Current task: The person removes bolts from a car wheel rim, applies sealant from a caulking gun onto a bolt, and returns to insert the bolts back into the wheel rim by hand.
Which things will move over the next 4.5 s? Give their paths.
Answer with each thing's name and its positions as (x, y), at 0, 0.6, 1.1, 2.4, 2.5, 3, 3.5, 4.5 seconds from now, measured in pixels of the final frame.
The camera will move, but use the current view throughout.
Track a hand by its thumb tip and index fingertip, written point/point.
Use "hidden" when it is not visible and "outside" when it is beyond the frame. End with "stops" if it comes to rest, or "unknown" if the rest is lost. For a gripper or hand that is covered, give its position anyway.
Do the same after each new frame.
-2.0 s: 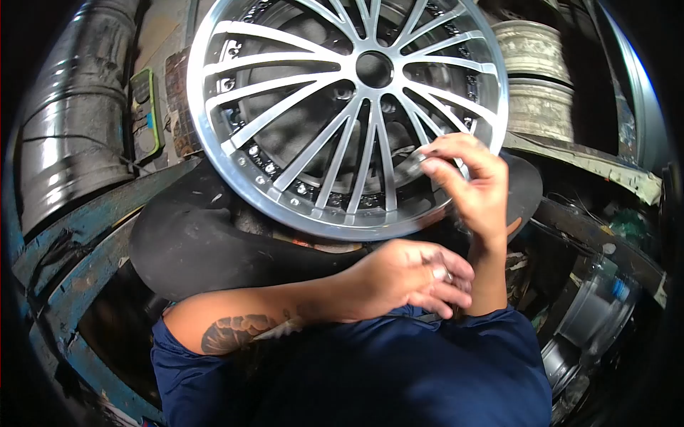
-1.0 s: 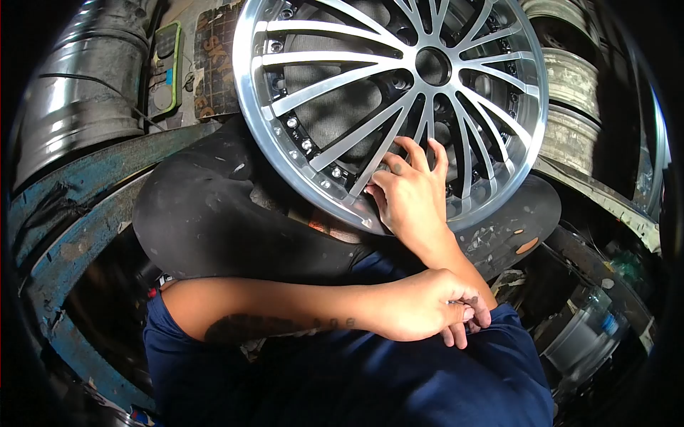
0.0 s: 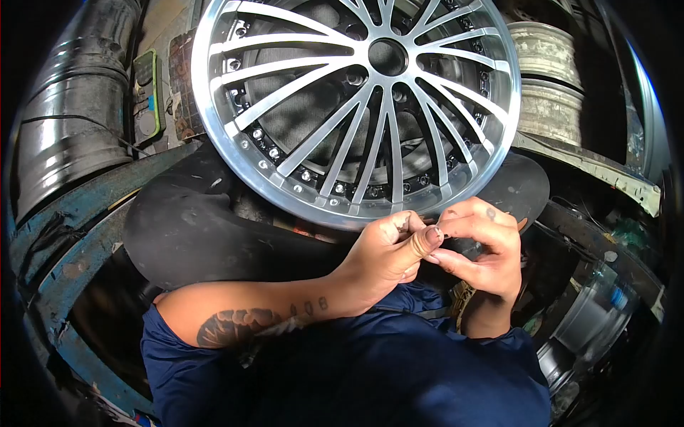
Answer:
small chrome bolt: (440, 232) (446, 225) (421, 188) (375, 191) stops
small chrome bolt: hidden hidden hidden hidden hidden (414, 236) (419, 234) (427, 189)
left hand: (431, 230)/(424, 243) (441, 229)/(434, 233) (450, 284)/(417, 303) (434, 296)/(412, 307) (436, 289)/(422, 301) (403, 197)/(446, 201) (406, 196)/(452, 201) (428, 265)/(435, 282)
right hand: (432, 257)/(438, 231) (439, 243)/(447, 229) (429, 198)/(432, 180) (381, 190)/(387, 188) (382, 193)/(388, 190) (442, 249)/(444, 230) (428, 245)/(432, 227) (437, 197)/(432, 186)

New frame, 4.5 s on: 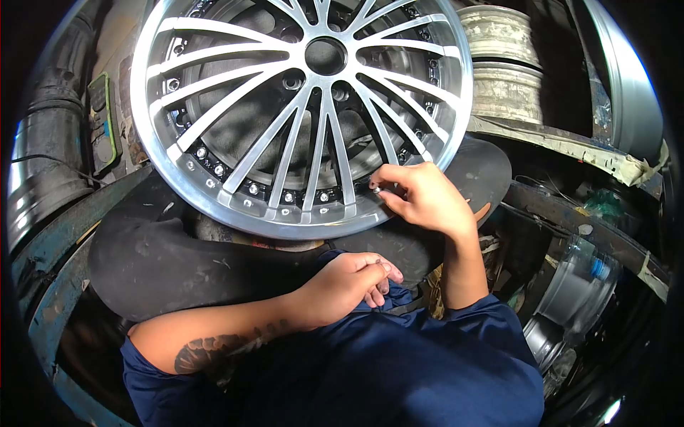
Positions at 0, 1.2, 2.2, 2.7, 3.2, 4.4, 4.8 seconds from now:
small chrome bolt: (376, 188) hidden hidden (391, 175) stops
small chrome bolt: hidden hidden (358, 173) (380, 126) (369, 139) (340, 129) (341, 128)
left hand: (385, 267)/(397, 282) (387, 259)/(399, 273) (342, 145)/(373, 134) (337, 117)/(344, 108) (360, 152)/(364, 124) (341, 131)/(338, 122) (341, 133)/(336, 117)
right hand: (388, 195)/(382, 184) (369, 180)/(365, 176) (382, 178)/(376, 149) (393, 138)/(386, 126) (384, 136)/(369, 135) (439, 94)/(436, 90) (409, 124)/(399, 119)

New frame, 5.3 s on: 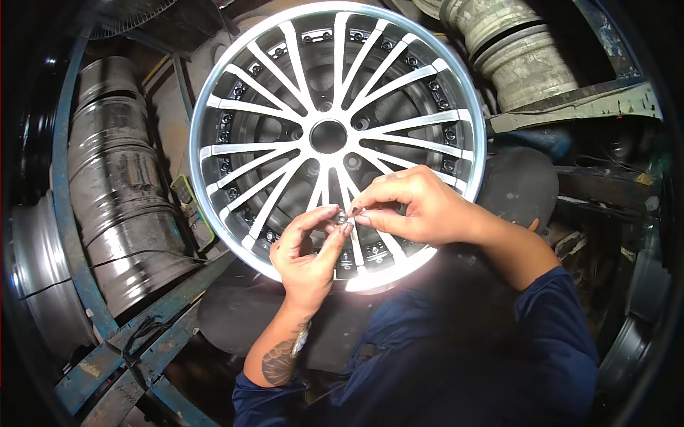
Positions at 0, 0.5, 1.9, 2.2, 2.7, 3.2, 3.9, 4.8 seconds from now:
small chrome bolt: (343, 218) (345, 219) hidden (255, 340) (148, 204) hidden hidden hidden
left hand: (345, 229)/(333, 211) (340, 230)/(347, 210) (263, 293)/(250, 285) (261, 341)/(237, 331) (154, 199)/(146, 192) (115, 194)/(121, 197) unknown
right hand: (370, 221)/(360, 210) (372, 227)/(361, 218) (409, 88)/(398, 41) (442, 124)/(489, 39) (446, 57)/(463, 33) (495, 117)/(493, 134) (621, 328)/(609, 329) outside

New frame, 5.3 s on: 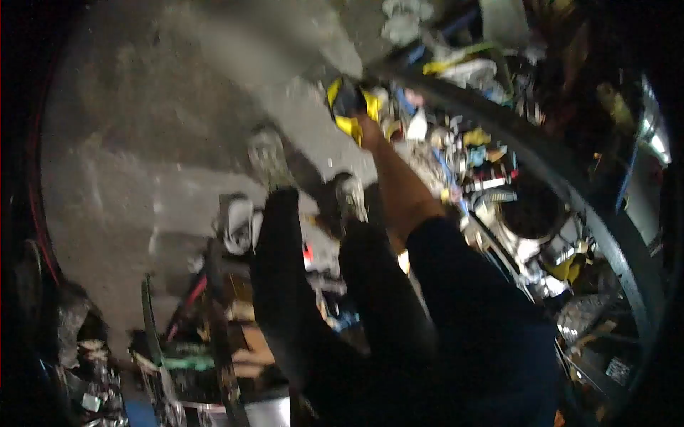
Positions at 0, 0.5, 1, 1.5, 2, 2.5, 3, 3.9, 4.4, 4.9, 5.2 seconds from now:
yellow and black cloth: (351, 105) (529, 331) hidden hidden hidden hidden hidden hidden hidden hidden hidden
left hand: (314, 351)/(312, 346) outside/(226, 420) unknown
right hand: (350, 135)/(349, 133) (528, 371)/(544, 348) (594, 293)/(592, 278) unknown

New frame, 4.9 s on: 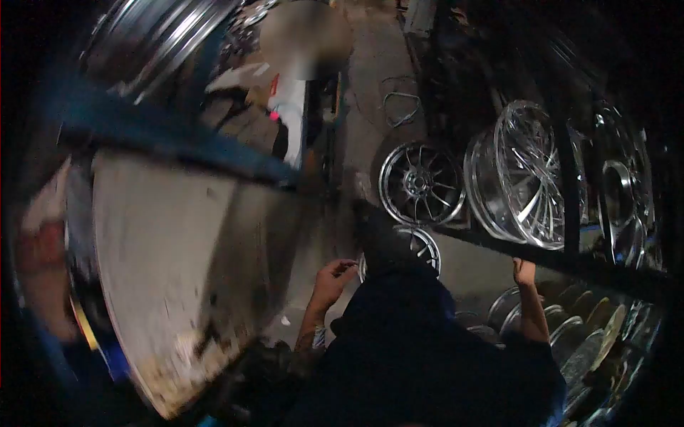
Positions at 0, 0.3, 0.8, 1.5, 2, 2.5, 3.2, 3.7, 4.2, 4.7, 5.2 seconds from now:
left hand: (354, 270)/(353, 266) (347, 147)/(350, 154) (370, 76)/(365, 81) outside outside outside outside outside outside outside outside
right hand: (513, 264)/(516, 260) (501, 264)/(495, 271) (415, 119)/(414, 126) outside outside outside outside outside outside outside outside

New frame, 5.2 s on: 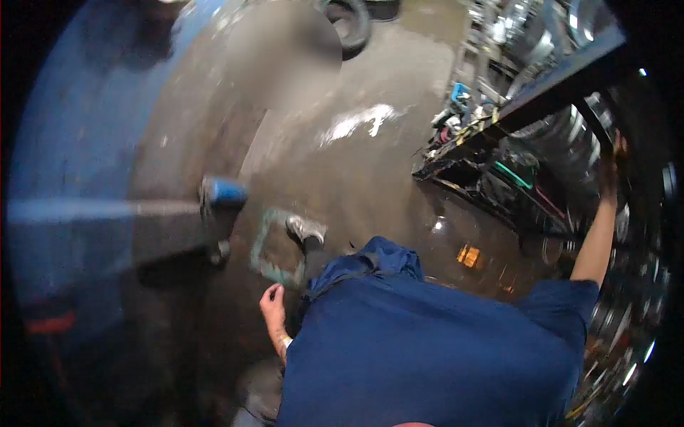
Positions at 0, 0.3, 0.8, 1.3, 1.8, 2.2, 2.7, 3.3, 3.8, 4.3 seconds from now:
green caulking gun: hidden hidden hidden hidden hidden (461, 77) (461, 89) (465, 85) (464, 73) (455, 61)
left hand: (280, 287)/(279, 285) (202, 185)/(202, 185) (245, 64)/(246, 65) (279, 24)/(277, 29) outside/(319, 3) (324, 9)/(323, 12) outside/(343, 2) stops
right hand: (605, 143)/(617, 131) (483, 155)/(497, 148) (331, 149)/(335, 155) (314, 27)/(319, 30) (352, 50)/(353, 53) (446, 72)/(447, 75) (471, 101)/(467, 99) (476, 95)/(473, 101) (471, 81)/(467, 82) (449, 66)/(445, 65)

